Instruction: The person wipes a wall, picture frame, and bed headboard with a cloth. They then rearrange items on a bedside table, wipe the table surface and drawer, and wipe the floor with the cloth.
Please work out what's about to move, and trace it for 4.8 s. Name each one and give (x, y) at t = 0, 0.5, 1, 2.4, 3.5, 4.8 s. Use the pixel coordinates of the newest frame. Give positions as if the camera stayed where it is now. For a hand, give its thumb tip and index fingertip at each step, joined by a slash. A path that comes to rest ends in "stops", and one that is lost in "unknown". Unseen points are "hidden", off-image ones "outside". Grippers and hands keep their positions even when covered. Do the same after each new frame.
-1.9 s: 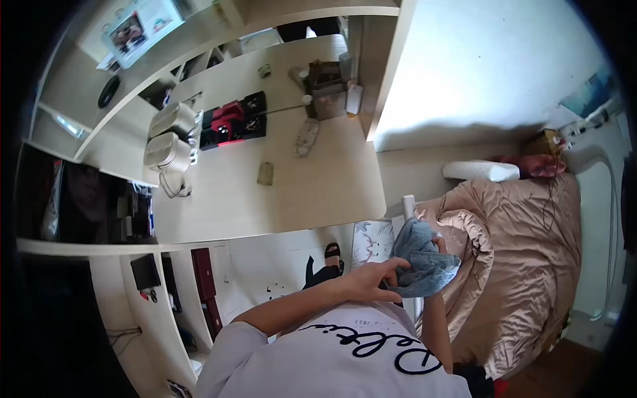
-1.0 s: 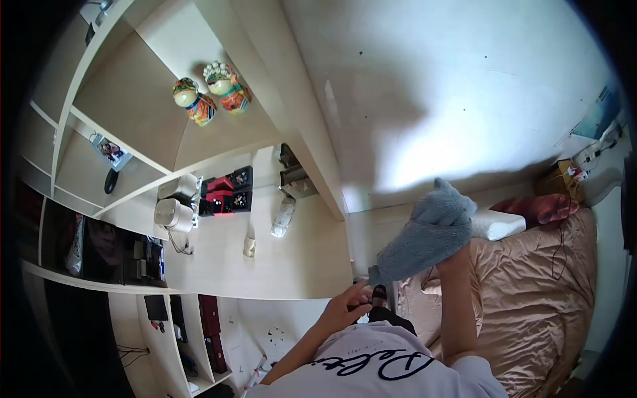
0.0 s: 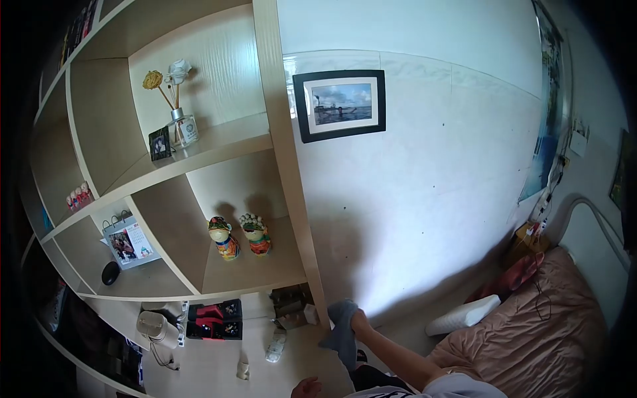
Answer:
blue cloth: (341, 330) (336, 254) (323, 98) (383, 95) (335, 152) (370, 177)

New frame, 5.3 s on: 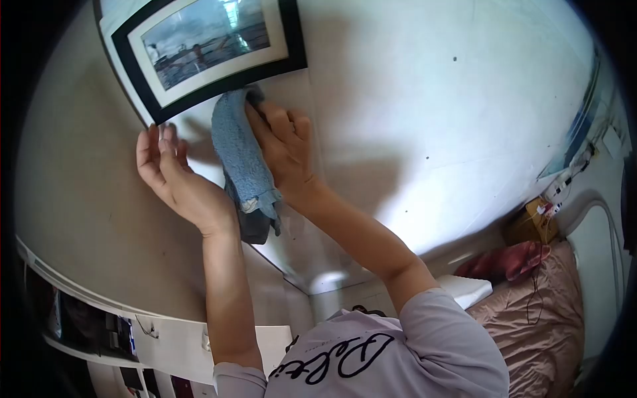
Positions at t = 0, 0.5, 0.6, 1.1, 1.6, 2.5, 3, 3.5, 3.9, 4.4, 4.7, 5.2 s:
blue cloth: (239, 159) (353, 211) (331, 193) (307, 229) (518, 108) (494, 43) (436, 169) (398, 228) (381, 251) (425, 237) (398, 261) (374, 270)
left hand: (160, 143)/(150, 129) (181, 189)/(161, 176) (186, 198)/(167, 182) (218, 193)/(188, 178) (278, 178)/(222, 163) (282, 176)/(227, 165) unknown
right hand: (243, 144)/(243, 110) (360, 182)/(342, 167) (334, 182)/(326, 163) (290, 243)/(278, 235) (501, 114)/(519, 112) (432, 30)/(451, 6) unknown

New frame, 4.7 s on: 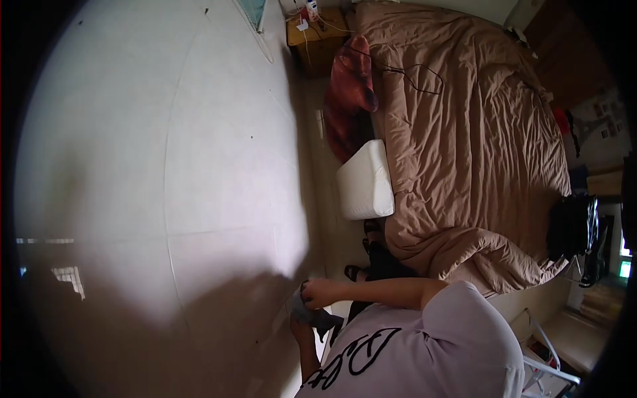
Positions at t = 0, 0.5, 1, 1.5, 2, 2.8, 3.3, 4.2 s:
blue cloth: (311, 312) (316, 334) (309, 314) (305, 308) (300, 281) (292, 235) (291, 208) (299, 152)
white foam pillow: (365, 182) (365, 182) (365, 178) (362, 150) (460, 114) (464, 139) stops
long reddish plush pillow: (350, 92) (350, 92) (350, 92) (350, 92) (350, 92) (351, 91) (353, 77) (373, 70)
left hand: (306, 314)/(297, 305) (321, 336)/(308, 334) (310, 324)/(299, 328) (306, 293)/(297, 295) (303, 237)/(296, 238) (286, 229)/(279, 233) (274, 210)/(267, 215) (297, 162)/(296, 162)
right hand: (307, 301)/(308, 296) (374, 189)/(390, 182) (371, 185)/(390, 176) (371, 151)/(373, 148) (536, 140)/(533, 132) (365, 88)/(379, 86) (353, 48)/(356, 54) (362, 31)/(359, 39)

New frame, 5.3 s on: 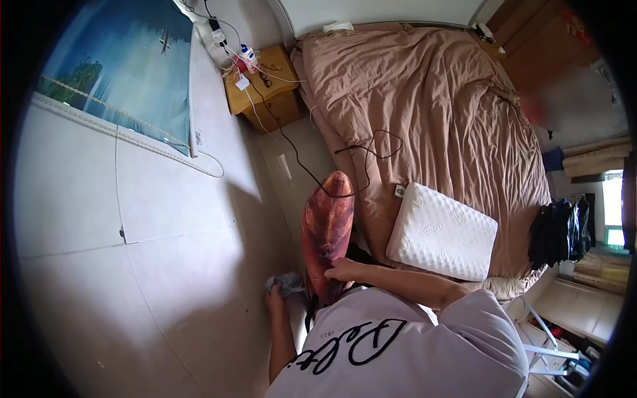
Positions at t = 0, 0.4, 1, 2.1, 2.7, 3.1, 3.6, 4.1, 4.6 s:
blue cloth: (286, 285) (315, 170) (295, 151) (264, 81) (282, 36) (259, 14) (246, 19) (260, 9) outside
long reddish plush pillow: (327, 234) (333, 231) (321, 207) (411, 178) (419, 159) (411, 170) (439, 190) (434, 169) (463, 143)
black cable: (343, 195) (343, 195) (321, 123) (290, 99) (301, 86) (283, 35) (278, 52) (257, 18) (280, 130)
left hand: (275, 283)/(277, 279) (332, 205)/(305, 177) (296, 143)/(281, 144) (243, 64)/(242, 67) (268, 17)/(269, 20) outside/(249, 3) (236, 4)/(239, 8) outside/(258, 4) outside
right hand: (326, 274)/(330, 276) (326, 279)/(332, 274) (336, 265)/(338, 255) (504, 203)/(508, 202) (384, 178)/(396, 171) (393, 177)/(400, 181) (448, 182)/(448, 183) (361, 129)/(367, 127) (299, 0)/outside

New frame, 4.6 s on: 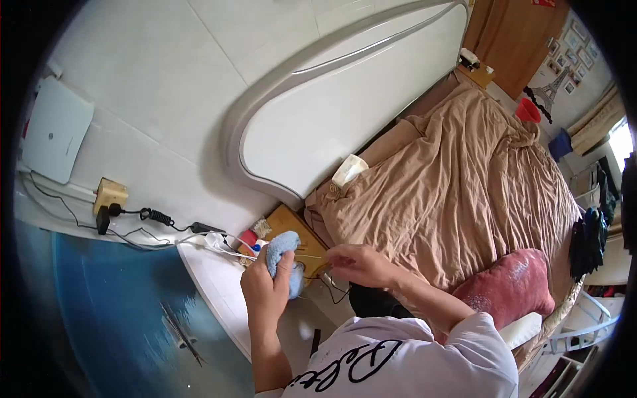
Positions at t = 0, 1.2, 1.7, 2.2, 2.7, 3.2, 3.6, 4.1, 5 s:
blue cloth: (285, 259) (385, 18) (238, 125) (319, 51) (355, 49) (408, 44) (386, 94) (297, 125) (298, 228)
left hand: (295, 254)/(284, 247) (238, 140)/(226, 112) (219, 158)/(203, 145) (226, 120)/(224, 105) (265, 96)/(260, 79) (268, 97)/(257, 82) (268, 98)/(257, 82) (266, 100)/(257, 83) (294, 226)/(286, 223)
right hand: (340, 273)/(331, 258) (357, 17)/(362, 21) (214, 163)/(213, 153) (297, 66)/(301, 57) (332, 50)/(336, 42) (410, 20)/(415, 28) (396, 71)/(397, 82) (276, 140)/(276, 129) (311, 208)/(314, 211)

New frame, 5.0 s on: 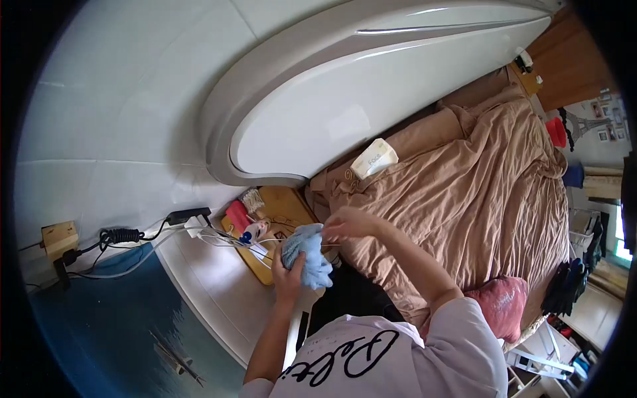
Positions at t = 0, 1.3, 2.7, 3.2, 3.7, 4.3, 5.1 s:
blue cloth: (308, 255) (317, 274) (293, 246) (276, 116) (220, 106) (264, 172) (280, 207)
brown quilt: (468, 199) (486, 189) (415, 221) stops
left hand: (303, 253)/(291, 241) (321, 277)/(309, 265) (291, 260)/(292, 245) (274, 289)/(276, 282) (296, 297)/(295, 291) (303, 302)/(301, 297) (298, 287)/(298, 282)
right hand: (327, 231)/(329, 230) (376, 149)/(374, 144) (303, 240)/(300, 239) (243, 141)/(268, 105) (208, 120)/(218, 90) (270, 193)/(261, 184) (287, 221)/(284, 213)

